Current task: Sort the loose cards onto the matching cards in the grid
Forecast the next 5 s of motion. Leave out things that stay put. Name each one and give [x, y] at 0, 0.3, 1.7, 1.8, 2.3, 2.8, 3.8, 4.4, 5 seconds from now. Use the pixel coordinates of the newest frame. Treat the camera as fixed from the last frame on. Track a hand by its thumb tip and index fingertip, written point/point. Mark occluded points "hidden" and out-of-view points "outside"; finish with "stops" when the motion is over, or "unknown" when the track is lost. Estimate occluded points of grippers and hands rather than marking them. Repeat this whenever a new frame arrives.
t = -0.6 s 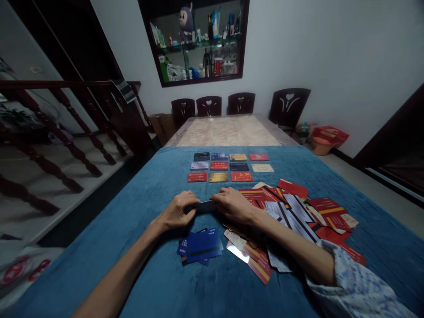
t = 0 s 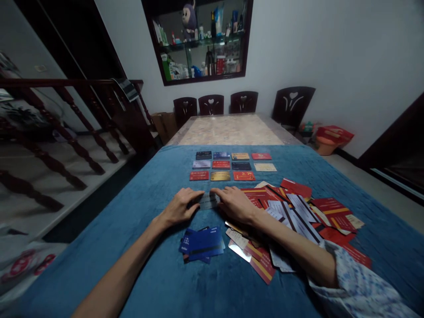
silver-blue card: [207, 200] [207, 200] [206, 200] [206, 199] [201, 181] [198, 167] [200, 163] stops
left hand: [198, 204]/[204, 195] [198, 205]/[201, 196] [200, 208]/[203, 195] [199, 206]/[203, 194] [194, 188]/[200, 177] [192, 174]/[197, 167] [196, 168]/[198, 164] [195, 169]/[198, 166] [193, 167]/[196, 161]
right hand: [221, 203]/[211, 193] [218, 202]/[212, 192] [215, 207]/[215, 195] [215, 206]/[215, 194] [212, 189]/[212, 181] [208, 175]/[209, 170] [208, 168]/[208, 164] [208, 169]/[207, 165] [210, 163]/[210, 156]

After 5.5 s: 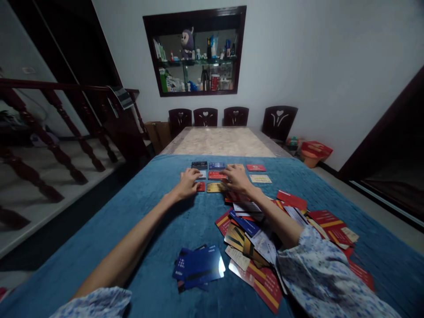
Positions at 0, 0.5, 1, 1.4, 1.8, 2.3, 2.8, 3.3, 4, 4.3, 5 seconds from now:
red card with gold lettering: hidden [231, 198] [233, 200] [225, 199] [223, 198] [221, 196] [220, 198] [222, 198] [222, 192] stops
left hand: [199, 183]/[203, 177] [223, 202]/[231, 196] [227, 203]/[229, 205] [215, 201]/[216, 204] [211, 199]/[216, 199] [208, 200]/[218, 193] [209, 198]/[217, 196] [209, 203]/[217, 194] [210, 197]/[216, 187] [210, 197]/[215, 188] [213, 201]/[218, 186]
right hand: [222, 180]/[219, 175] [237, 194]/[237, 192] [237, 199]/[236, 194] [232, 203]/[230, 199] [233, 198]/[229, 200] [235, 199]/[225, 192] [233, 199]/[225, 193] [233, 198]/[226, 193] [231, 198]/[225, 186] [231, 200]/[224, 185] [234, 197]/[226, 183]

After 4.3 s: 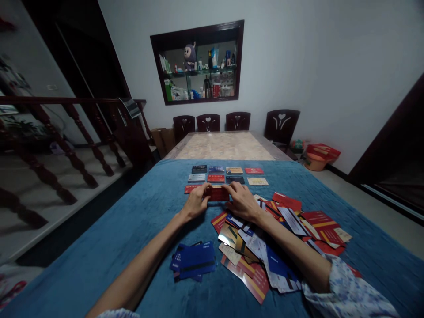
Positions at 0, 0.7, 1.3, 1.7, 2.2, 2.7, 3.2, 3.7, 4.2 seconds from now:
red card with gold lettering: [219, 193] [219, 193] [220, 194] [219, 190] [217, 180] stops
left hand: [208, 198]/[213, 190] [210, 202]/[215, 188] [211, 202]/[217, 190] [209, 196]/[215, 186] [208, 187]/[214, 181] [209, 181]/[212, 178] stops
right hand: [227, 202]/[221, 187] [231, 199]/[223, 185] [230, 201]/[226, 189] [227, 197]/[224, 188] [225, 187]/[224, 181] [224, 182]/[224, 178] stops

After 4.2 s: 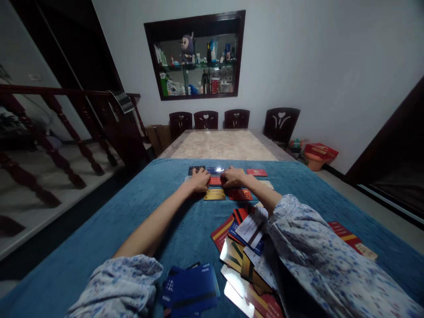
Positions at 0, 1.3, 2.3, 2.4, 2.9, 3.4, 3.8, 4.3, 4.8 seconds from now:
pale lavender card: [250, 230] [250, 230] [249, 231] [250, 232] [249, 225] [243, 215] [241, 207] [241, 211] [241, 211]
left hand: [205, 186]/[209, 182] [234, 217]/[238, 209] [249, 249]/[241, 238] [246, 246]/[239, 240] [234, 225]/[236, 231] [227, 217]/[236, 215] [226, 216]/[236, 205] [226, 213]/[234, 204] [228, 211]/[234, 204]
right hand: [225, 186]/[223, 181] [252, 212]/[247, 212] [260, 237]/[250, 228] [259, 237]/[250, 229] [255, 221]/[249, 222] [254, 213]/[245, 205] [252, 214]/[244, 204] [253, 218]/[242, 203] [253, 219]/[243, 201]

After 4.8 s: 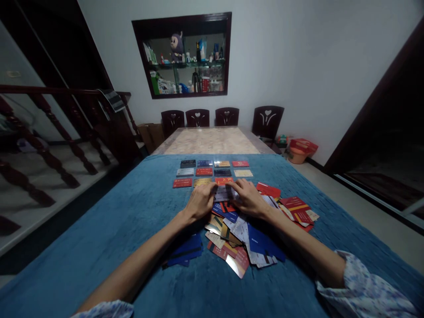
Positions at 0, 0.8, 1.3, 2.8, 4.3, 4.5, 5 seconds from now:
pale lavender card: [224, 193] [223, 191] [219, 190] [188, 174] stops
left hand: [212, 194]/[218, 188] [213, 199]/[218, 186] [208, 198]/[214, 186] [181, 180]/[184, 174] [179, 177]/[182, 175] stops
right hand: [234, 199]/[225, 186] [231, 199]/[227, 185] [227, 198]/[223, 185] [195, 179]/[196, 175] [193, 177]/[192, 175] [193, 178]/[191, 173] [193, 177]/[189, 172]

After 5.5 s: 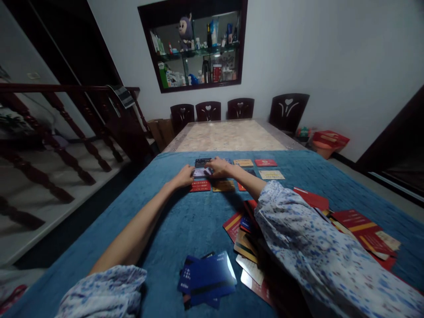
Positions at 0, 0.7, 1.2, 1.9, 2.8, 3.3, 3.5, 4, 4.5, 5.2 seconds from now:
blue card with black stripe: [211, 276] [211, 276] [211, 276] [211, 276] [206, 237] [214, 231] [213, 231] [214, 232] [213, 229] [211, 226]
left hand: [191, 178]/[196, 174] [188, 178]/[192, 178] [190, 190]/[193, 193] [195, 222]/[198, 226] [200, 224]/[203, 228] [206, 241]/[213, 229] [206, 241]/[211, 229] [206, 241]/[210, 232] [203, 235]/[209, 231] [196, 223]/[207, 218]
right hand: [210, 177]/[204, 169] [218, 181]/[217, 183] [228, 201]/[228, 203] [221, 263]/[218, 247] [213, 247]/[216, 232] [224, 240]/[224, 228] [224, 237]/[224, 228] [225, 240]/[225, 232] [223, 232]/[227, 235] [229, 218]/[223, 217]

